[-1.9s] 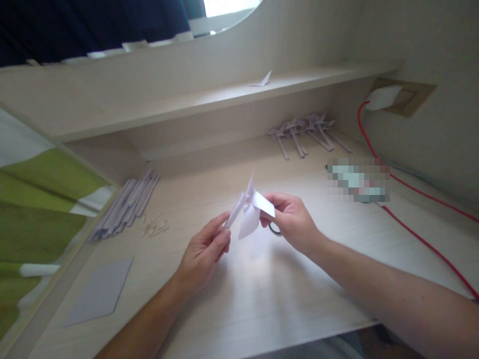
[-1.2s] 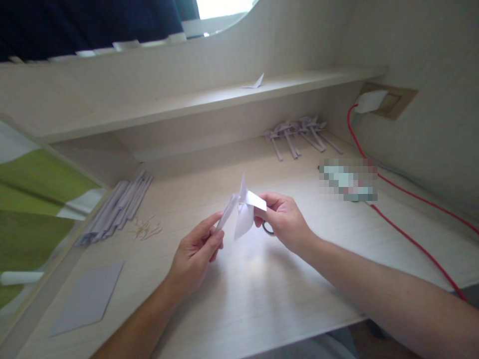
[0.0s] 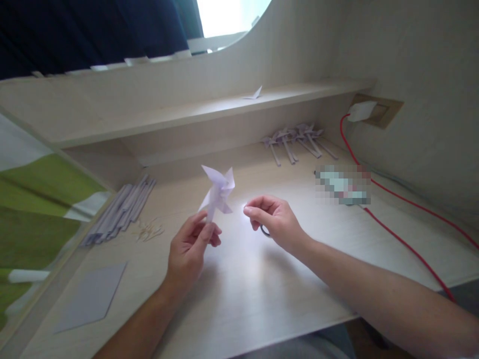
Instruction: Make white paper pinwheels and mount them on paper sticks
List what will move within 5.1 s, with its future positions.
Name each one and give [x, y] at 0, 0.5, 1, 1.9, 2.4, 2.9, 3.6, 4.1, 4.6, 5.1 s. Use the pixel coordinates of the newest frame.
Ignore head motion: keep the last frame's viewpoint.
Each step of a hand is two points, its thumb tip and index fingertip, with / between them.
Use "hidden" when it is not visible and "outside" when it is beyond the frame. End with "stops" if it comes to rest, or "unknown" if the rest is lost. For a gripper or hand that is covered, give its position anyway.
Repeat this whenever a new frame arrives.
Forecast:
white paper pinwheel head: [219, 188] [197, 179] [192, 170] [298, 120] hidden hidden hidden hidden hidden hidden
rolled white paper stick: [210, 217] [223, 222] [222, 207] [303, 145] hidden hidden hidden hidden hidden hidden
left hand: [214, 226]/[213, 214] [220, 209]/[219, 211] [214, 211]/[216, 214] [232, 222]/[233, 226] [234, 219]/[233, 223] [234, 215]/[232, 220] [227, 217]/[227, 217] [219, 215]/[220, 214] [165, 239]/[162, 239] [118, 279]/[108, 288]
right hand: [241, 210]/[245, 213] [226, 249]/[236, 256] [232, 230]/[242, 240] [298, 161]/[302, 159] unknown

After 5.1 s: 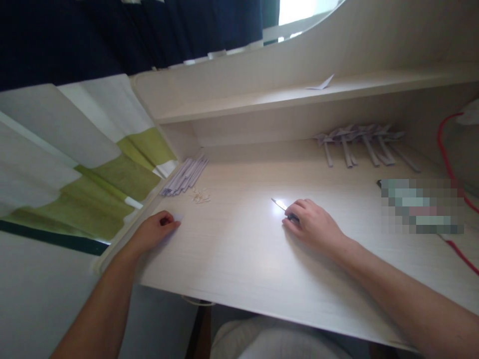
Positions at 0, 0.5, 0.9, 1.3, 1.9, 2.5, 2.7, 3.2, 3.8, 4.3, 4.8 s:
white square paper sheet: hidden hidden [170, 232] [173, 229] [249, 173] [287, 188] [287, 186] [295, 182] [303, 73] [284, 108] [297, 151]
left hand: [180, 221]/[173, 225] [181, 218]/[178, 214] [179, 217]/[177, 216] [177, 219]/[176, 221] [236, 195]/[233, 188] [261, 203]/[258, 199] [262, 204]/[258, 200] [256, 196]/[255, 193] [253, 103]/[244, 105] [264, 124]/[259, 126] [294, 145]/[295, 154]
right hand: [287, 218]/[288, 218] [287, 219]/[286, 218] [286, 220]/[286, 218] [286, 220]/[286, 219] [290, 206]/[295, 183] [301, 196]/[301, 190] [300, 199]/[301, 182] [303, 195]/[302, 195] [326, 122]/[324, 123] [321, 142]/[322, 143] [320, 159]/[320, 160]

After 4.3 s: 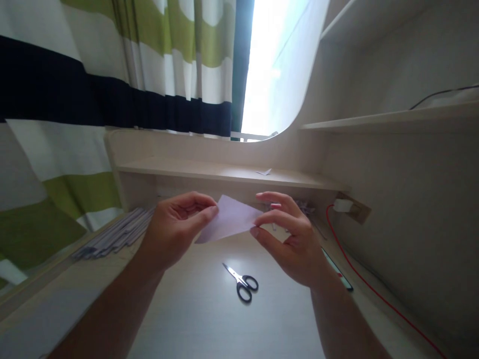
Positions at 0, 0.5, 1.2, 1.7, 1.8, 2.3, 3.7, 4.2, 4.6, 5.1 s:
white square paper sheet: [228, 218] [236, 244] [238, 247] [242, 244] [242, 245] [243, 251] [247, 229] stops
left hand: [221, 210]/[218, 209] [237, 231]/[238, 235] [239, 237]/[239, 240] [238, 236]/[239, 237] [238, 237]/[240, 237] [240, 238]/[241, 238] [233, 225]/[232, 222] stops
right hand: [254, 228]/[254, 230] [254, 239]/[254, 240] [255, 242]/[256, 242] [256, 239]/[258, 239] [256, 239]/[258, 239] [256, 242]/[258, 242] [265, 226]/[266, 223] [264, 227]/[266, 222] [271, 221]/[267, 221] [279, 218]/[269, 216]

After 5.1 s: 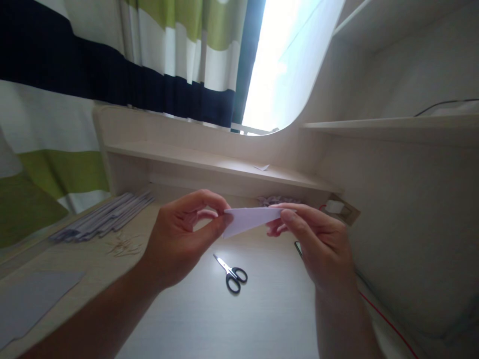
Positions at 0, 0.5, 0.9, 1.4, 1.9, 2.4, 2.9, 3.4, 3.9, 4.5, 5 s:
white square paper sheet: [249, 219] [246, 219] [244, 225] [251, 230] [256, 225] [265, 217] [235, 237] [231, 231] [234, 225] [245, 206] [231, 227]
left hand: [231, 217]/[232, 214] [229, 215]/[230, 214] [230, 217]/[231, 219] [246, 233]/[248, 231] [245, 230]/[245, 234] [238, 220]/[235, 224] [226, 201]/[219, 208] [234, 208]/[226, 227] [234, 207]/[223, 232] [239, 210]/[228, 230] [219, 233]/[211, 251]
right hand: [282, 212]/[273, 208] [280, 214]/[275, 214] [271, 229]/[270, 232] [258, 224]/[257, 228] [267, 215]/[267, 219] [278, 208]/[279, 211] [249, 243]/[249, 251] [241, 235]/[242, 248] [245, 222]/[242, 234] [251, 207]/[247, 219] [235, 230]/[232, 239]

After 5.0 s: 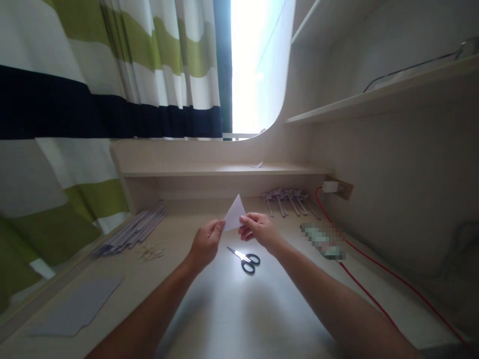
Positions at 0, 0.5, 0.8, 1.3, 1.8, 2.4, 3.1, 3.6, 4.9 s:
white square paper sheet: [234, 214] [241, 235] [240, 234] [238, 238] [238, 240] [242, 248] [238, 190] [231, 198] [233, 201]
left hand: [224, 220]/[222, 236] [227, 247]/[223, 241] [231, 254]/[225, 252] [230, 254]/[225, 256] [224, 253]/[227, 252] [230, 253]/[225, 266] [237, 188]/[230, 186] [230, 191]/[228, 189] [234, 192]/[239, 200]
right hand: [238, 216]/[238, 225] [244, 239]/[245, 237] [243, 239]/[244, 236] [242, 244]/[243, 239] unknown

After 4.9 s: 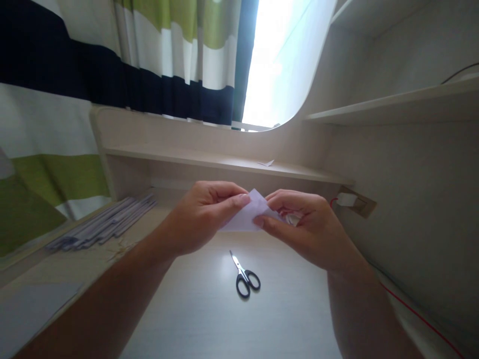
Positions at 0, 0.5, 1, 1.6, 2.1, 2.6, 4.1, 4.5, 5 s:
white square paper sheet: [249, 211] [256, 213] [261, 214] [254, 224] [255, 226] [255, 221] [261, 214] [264, 195] [241, 177]
left hand: [254, 199]/[257, 211] [265, 210]/[265, 209] [262, 212]/[263, 207] [260, 212]/[262, 206] [263, 212]/[262, 210] [259, 207]/[259, 206] [255, 210]/[254, 215] [258, 205]/[256, 207] [235, 180]/[230, 184]
right hand: [256, 220]/[257, 220] [259, 219]/[267, 221] [270, 206]/[277, 207] [261, 216]/[275, 208] [265, 215]/[273, 211] [265, 212]/[274, 198] [287, 189]/[289, 190] [256, 212]/[250, 210] [253, 216]/[254, 218]

